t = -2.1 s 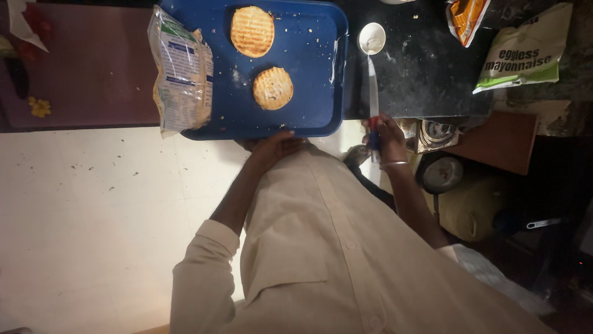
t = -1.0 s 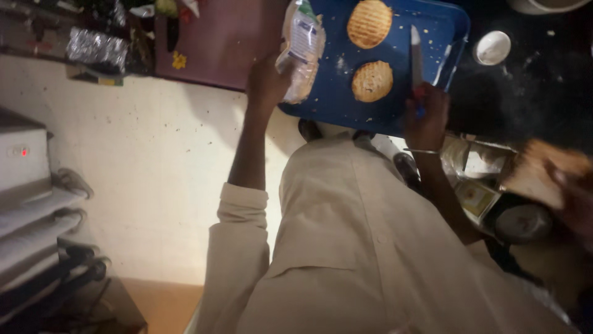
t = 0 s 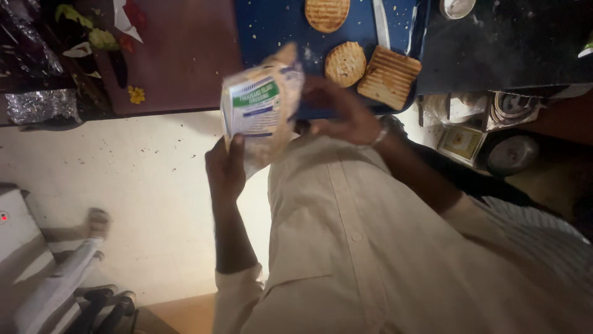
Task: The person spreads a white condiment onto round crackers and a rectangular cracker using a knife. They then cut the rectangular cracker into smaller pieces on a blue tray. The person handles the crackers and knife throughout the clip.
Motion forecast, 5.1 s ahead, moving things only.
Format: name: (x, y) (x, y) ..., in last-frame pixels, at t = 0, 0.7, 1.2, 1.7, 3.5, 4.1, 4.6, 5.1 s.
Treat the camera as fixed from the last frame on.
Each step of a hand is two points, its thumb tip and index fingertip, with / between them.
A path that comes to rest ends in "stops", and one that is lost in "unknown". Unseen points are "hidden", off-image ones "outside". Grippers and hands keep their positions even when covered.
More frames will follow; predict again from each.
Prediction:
clear plastic dressing pouch: (261, 109) (210, 147) (224, 135) (221, 148) (163, 40) stops
square grilled sandwich: (389, 77) (364, 97) (359, 101) (331, 95) (277, 64) (273, 64) (269, 60) (266, 65)
green-handled pizza cutter: hidden hidden hidden hidden hidden (319, 102) (276, 48) (267, 27)
left hand: (236, 136)/(245, 133) (198, 171)/(204, 162) (215, 156)/(222, 150) (210, 169)/(217, 161) (258, 38)/(251, 30) (259, 39)/(254, 39) stops
right hand: (315, 133)/(312, 90) (372, 107)/(382, 62) (368, 103)/(378, 79) (338, 92)/(340, 76) unknown

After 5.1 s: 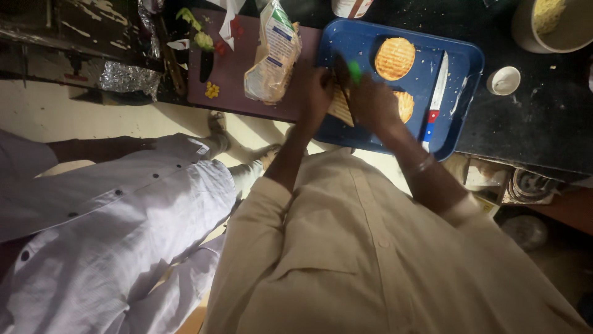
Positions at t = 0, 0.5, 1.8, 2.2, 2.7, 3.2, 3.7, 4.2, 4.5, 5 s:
green-handled pizza cutter: (351, 71) (381, 79) (440, 85) (388, 108) (375, 122) (365, 118) (358, 85) (368, 110) (365, 154) (377, 151)
left hand: (334, 75)/(330, 74) (324, 103)/(323, 103) (313, 45)/(299, 61) (315, 64)/(311, 66) (328, 69)/(325, 69) (332, 76)/(331, 76) (333, 74)/(331, 74) (329, 105)/(324, 96) (335, 106)/(329, 95) (333, 103)/(329, 97)
right hand: (354, 90)/(356, 79) (387, 92)/(400, 93) (428, 102)/(433, 103) (388, 125)/(398, 127) (379, 136)/(393, 140) (368, 131)/(380, 132) (361, 99)/(359, 89) (374, 124)/(376, 112) (375, 157)/(372, 143) (390, 163)/(384, 148)

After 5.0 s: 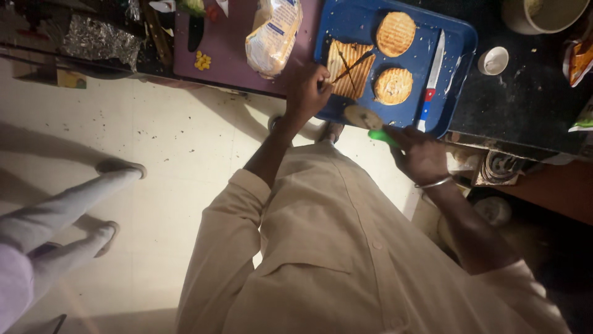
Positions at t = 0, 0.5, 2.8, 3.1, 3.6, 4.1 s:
green-handled pizza cutter: (376, 131) (390, 47) hidden hidden hidden hidden
left hand: (328, 83)/(326, 76) (346, 86)/(343, 63) (372, 91)/(376, 82) (447, 187)/(472, 180) (438, 182)/(442, 171) (344, 101)/(329, 81)
right hand: (389, 142)/(384, 127) (408, 69)/(411, 52) outside (450, 158)/(456, 136) (475, 198)/(462, 161) (424, 100)/(433, 92)

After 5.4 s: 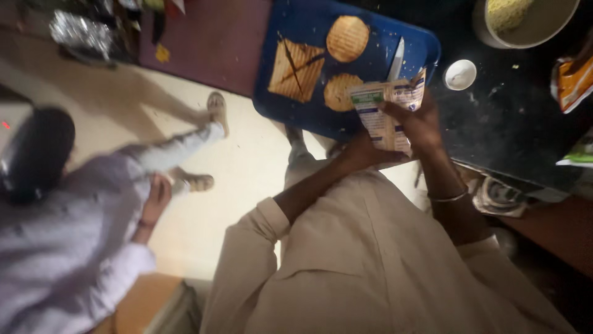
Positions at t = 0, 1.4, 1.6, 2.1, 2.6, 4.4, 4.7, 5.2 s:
knife with red and blue handle: (394, 74) (394, 74) (394, 74) (394, 74) (394, 74) (394, 74) (404, 96) (395, 87)
clear plastic dressing pouch: (389, 111) (387, 101) (393, 90) (389, 43) (390, 49) (570, 39) stops
left hand: (401, 158)/(397, 127) (407, 127)/(411, 123) (414, 124)/(412, 110) (407, 71)/(415, 71) (408, 76)/(412, 78) (320, 118)/(303, 99) (321, 101)/(308, 90) (322, 87)/(326, 92)
right hand: (386, 107)/(396, 89) (374, 93)/(382, 72) (383, 86)/(395, 66) (375, 33)/(387, 8) (381, 37)/(393, 13) (416, 101)/(416, 96) (367, 109)/(388, 101) (362, 93)/(363, 84)

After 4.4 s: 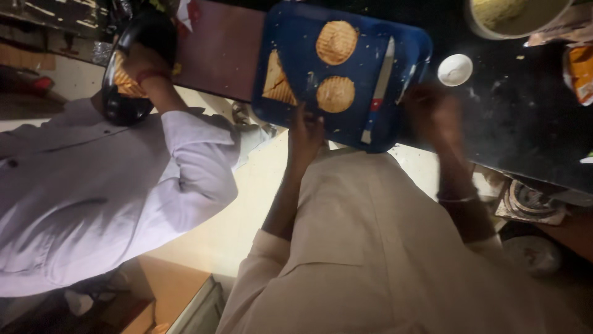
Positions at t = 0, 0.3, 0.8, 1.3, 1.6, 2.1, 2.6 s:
knife with red and blue handle: (380, 91) (377, 91) (368, 78) (392, 101) (393, 122) (396, 107) (410, 103)
round grilled bun: (335, 94) (335, 94) (339, 94) (356, 95) (372, 80) (382, 76) (376, 83)
left hand: (320, 119)/(304, 101) (322, 103)/(311, 93) (323, 89)/(328, 94) (334, 79)/(363, 75) (348, 66)/(374, 60) (363, 66)/(379, 56) (350, 58)/(383, 61)
right hand: (414, 99)/(415, 95) (368, 109)/(389, 100) (360, 93)/(361, 85) (391, 125)/(400, 105) (398, 137)/(397, 121) (387, 127)/(393, 111) (416, 121)/(415, 109)

